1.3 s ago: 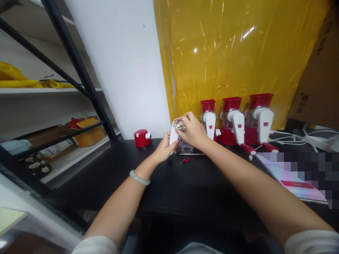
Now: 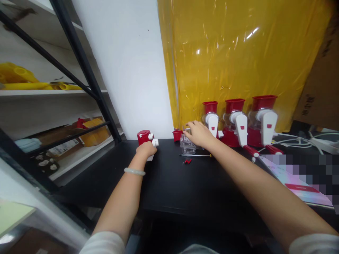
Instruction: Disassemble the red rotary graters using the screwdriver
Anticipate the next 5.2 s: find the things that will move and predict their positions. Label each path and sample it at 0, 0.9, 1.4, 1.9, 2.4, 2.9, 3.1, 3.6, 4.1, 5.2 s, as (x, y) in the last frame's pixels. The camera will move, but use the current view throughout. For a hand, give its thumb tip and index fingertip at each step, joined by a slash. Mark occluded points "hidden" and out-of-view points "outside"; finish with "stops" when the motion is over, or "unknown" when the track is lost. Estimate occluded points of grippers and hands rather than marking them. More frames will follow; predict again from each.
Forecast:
white crank handle with red grip: (150, 157) (142, 160) (142, 160) (142, 160) (143, 160) (138, 160) stops
clear plastic grater housing: (188, 145) (187, 143) (187, 143) (187, 142) (188, 143) (188, 137) (187, 126) (170, 130) (161, 129) (170, 132)
left hand: (155, 151)/(152, 150) (149, 157)/(146, 155) (151, 154)/(147, 150) (150, 156)/(145, 153) (150, 156)/(146, 153) unknown
right hand: (184, 131)/(186, 126) (184, 131)/(188, 126) (184, 133)/(188, 126) (184, 134)/(192, 121) (184, 134)/(193, 119) (183, 129)/(194, 110) (183, 126)/(192, 101) (170, 140)/(169, 115) (186, 146)/(182, 134) (221, 160)/(222, 154)

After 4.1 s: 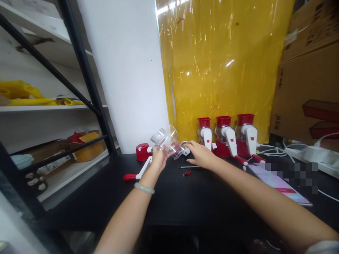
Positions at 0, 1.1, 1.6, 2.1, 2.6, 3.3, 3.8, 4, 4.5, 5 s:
clear plastic grater housing: (167, 142) (175, 145) (178, 152) (173, 157) (173, 164) (184, 168) (186, 168) (185, 166) (179, 166) (179, 166)
black and yellow screwdriver: (197, 167) (206, 166) (209, 165) (212, 173) (214, 141) (218, 133) (218, 132) (220, 133) (220, 145) (220, 146)
left hand: (167, 143)/(166, 139) (167, 146)/(162, 139) (167, 149)/(170, 146) (169, 151)/(168, 150) (172, 157)/(171, 154) (186, 163)/(187, 159) (192, 161)/(192, 149) (190, 169)/(190, 155) (185, 168)/(185, 155) (184, 168)/(184, 155)
right hand: (187, 158)/(183, 146) (219, 170)/(219, 164) (216, 168)/(222, 166) (222, 168)/(227, 172) (227, 139)/(228, 144) (230, 132)/(232, 139) (231, 131)/(230, 137) (236, 129)/(234, 138) (242, 132)/(239, 143) (242, 132)/(240, 143)

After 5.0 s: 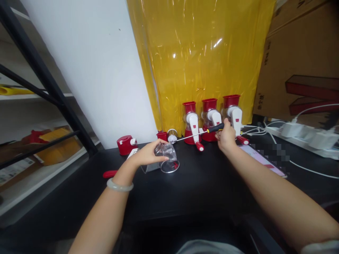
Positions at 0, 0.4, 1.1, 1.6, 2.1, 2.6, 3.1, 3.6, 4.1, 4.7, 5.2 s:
right hand: (226, 115)/(225, 127) (218, 121)/(219, 129) (218, 119)/(217, 127) (214, 121)/(216, 127) (214, 121)/(216, 127) (214, 125)/(215, 126) (212, 122)/(213, 127) (213, 125)/(214, 126) (210, 122)/(214, 125) (216, 120)/(216, 124) (213, 121)/(215, 126)

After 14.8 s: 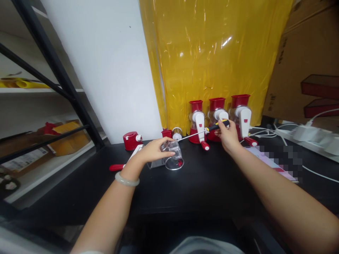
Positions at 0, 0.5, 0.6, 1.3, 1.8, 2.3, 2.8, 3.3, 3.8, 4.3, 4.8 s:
right hand: (217, 120)/(223, 121) (218, 119)/(222, 122) (218, 119)/(222, 122) (218, 119)/(222, 124) (219, 119)/(222, 123) (217, 120)/(223, 123) (220, 123)/(225, 121) (222, 118)/(225, 122) (224, 123)/(224, 121) (225, 120)/(224, 121) (221, 120)/(224, 123)

